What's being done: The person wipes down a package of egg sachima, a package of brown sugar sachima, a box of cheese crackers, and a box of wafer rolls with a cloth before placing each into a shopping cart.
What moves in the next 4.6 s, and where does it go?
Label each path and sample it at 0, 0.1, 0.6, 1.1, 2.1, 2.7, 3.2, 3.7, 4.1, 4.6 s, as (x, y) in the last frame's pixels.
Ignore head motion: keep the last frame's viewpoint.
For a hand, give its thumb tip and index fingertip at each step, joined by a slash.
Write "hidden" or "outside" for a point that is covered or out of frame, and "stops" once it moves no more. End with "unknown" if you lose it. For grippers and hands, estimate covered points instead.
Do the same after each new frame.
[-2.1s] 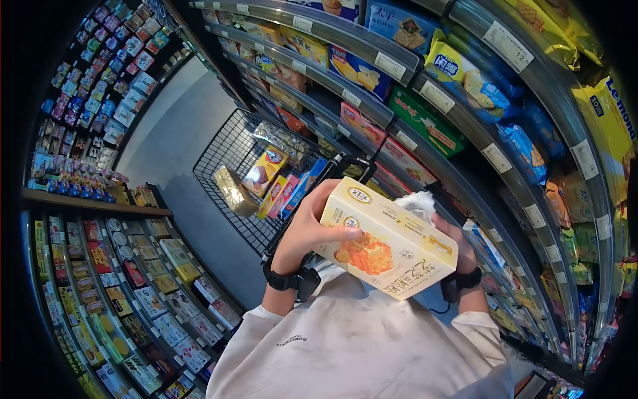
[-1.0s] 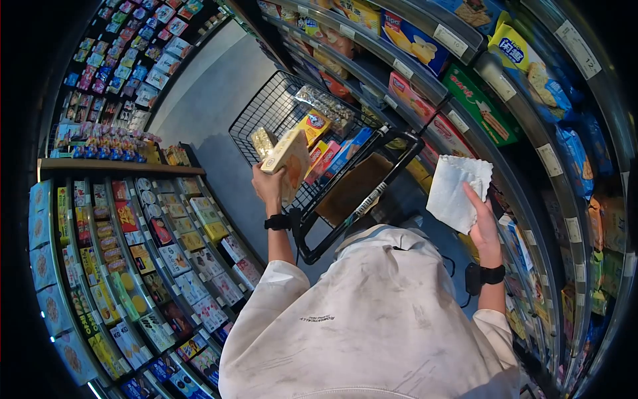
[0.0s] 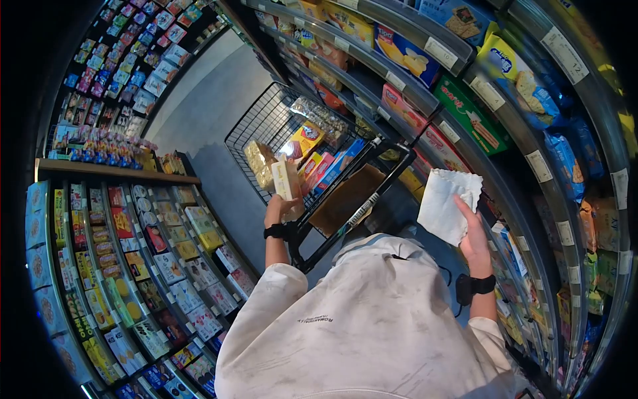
green wafer roll box: (472, 116) (472, 116) (472, 116) (472, 116) (478, 158) (418, 150) (458, 180) (463, 185) (464, 193) (441, 195)
white cloth: (448, 204) (451, 202) (498, 173) (484, 147) (493, 199) (517, 181) (486, 172) (487, 165) (481, 164) (462, 169)
left hand: (298, 201)/(286, 204) (291, 193)/(281, 193) (387, 198)/(383, 185) (382, 182)/(377, 176) (421, 174)/(393, 129) (390, 176)/(369, 134) (436, 208)/(426, 154) (442, 203)/(434, 156) (444, 204)/(439, 160) (437, 198)/(430, 160)
right hand: (458, 201)/(456, 189) (459, 200)/(454, 192) (502, 172)/(508, 161) (487, 144)/(485, 143) (495, 203)/(499, 190) (520, 189)/(517, 176) (473, 202)/(474, 177) (476, 193)/(472, 165) (475, 183)/(488, 149) (453, 199)/(458, 161)

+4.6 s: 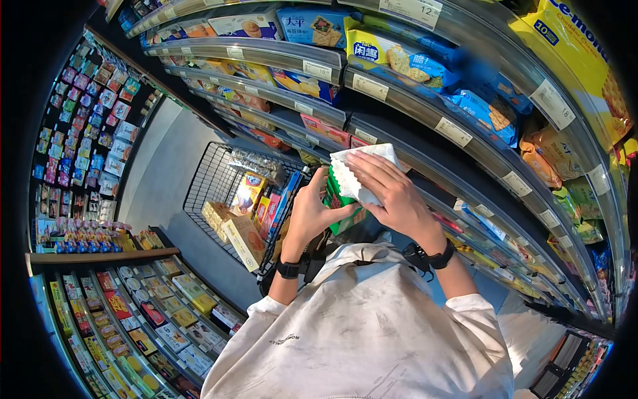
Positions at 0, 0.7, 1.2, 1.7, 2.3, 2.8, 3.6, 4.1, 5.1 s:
green wafer roll box: (344, 204) (349, 186) (331, 159) (338, 160) (328, 151) (331, 160) (322, 183) (348, 189) (342, 187)
white cloth: (361, 172) (375, 158) (361, 175) (363, 177) (393, 181) (402, 171) (358, 186) (380, 157) (392, 166)
left hand: (353, 206)/(336, 173) (354, 202)/(333, 164) (341, 184)/(318, 169) (330, 175)/(312, 163) (284, 167)/(283, 151) (288, 163)/(310, 160) (327, 175)/(309, 152) (367, 213)/(357, 158) (353, 223)/(327, 161)
right hand: (364, 202)/(351, 166) (376, 183)/(370, 150) (368, 203)/(351, 173) (365, 208)/(346, 180) (398, 168)/(385, 163) (366, 205)/(383, 158) (353, 211)/(346, 183) (381, 174)/(375, 151) (396, 178)/(381, 163)

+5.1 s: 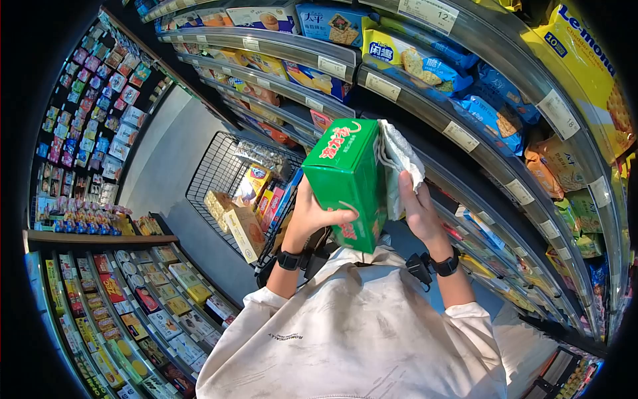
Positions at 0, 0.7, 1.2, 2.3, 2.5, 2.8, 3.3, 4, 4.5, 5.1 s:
green wafer roll box: (349, 182) (340, 182) (345, 191) (305, 163) (294, 167) (298, 171) (352, 158) (347, 174) (336, 180) (363, 180)
white cloth: (400, 165) (389, 164) (380, 148) (386, 187) (392, 180) (372, 191) (386, 212) (390, 179) (405, 163) (397, 172)
left hand: (358, 218)/(336, 156) (339, 182)/(323, 158) (328, 170)/(341, 155) (265, 151)/(283, 137) (263, 155)/(282, 140) (293, 152)/(312, 140) (296, 147)/(326, 140) (318, 152)/(333, 145) (295, 155)/(316, 147) (333, 156)/(355, 156)
right hand: (403, 175)/(389, 161) (393, 160)/(379, 146) (373, 161)/(367, 129) (388, 196)/(380, 187) (403, 177)/(391, 169) (391, 173)/(374, 168) (397, 164)/(378, 164) (399, 157)/(380, 160) (426, 160)/(415, 154) (400, 158)/(385, 157)

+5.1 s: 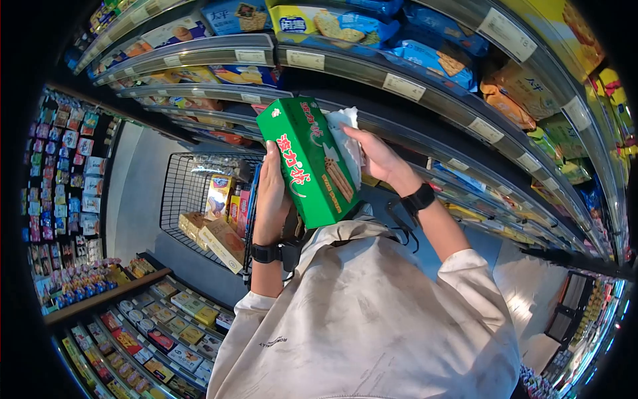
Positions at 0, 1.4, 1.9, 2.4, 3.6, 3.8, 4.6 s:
green wafer roll box: (309, 162) (300, 152) (215, 173) (208, 190) (216, 187) stops
white cloth: (346, 143) (327, 120) (366, 156) (370, 174) (297, 179) (273, 195) (249, 247)
left hand: (271, 146)/(296, 138) (310, 176)/(288, 145) (220, 182)/(202, 174) (206, 197)/(201, 195) (257, 261)/(245, 245) (233, 255)/(227, 246) (241, 254)/(237, 241)
right hand: (344, 127)/(330, 131) (331, 126)/(318, 106) (373, 134)/(364, 134) (381, 153)/(370, 154) (300, 153)/(290, 161) (267, 172)/(267, 178) (256, 235)/(270, 235)

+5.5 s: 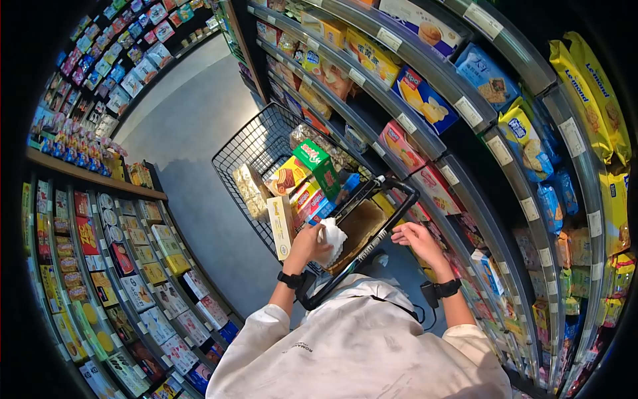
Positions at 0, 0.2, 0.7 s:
white cloth: (331, 240) (327, 239) (291, 219)
left hand: (327, 244)/(322, 229) (326, 245)/(323, 225) (289, 221)/(282, 209)
right hand: (403, 226)/(395, 232) (410, 234)/(400, 240) (422, 243)/(412, 247)

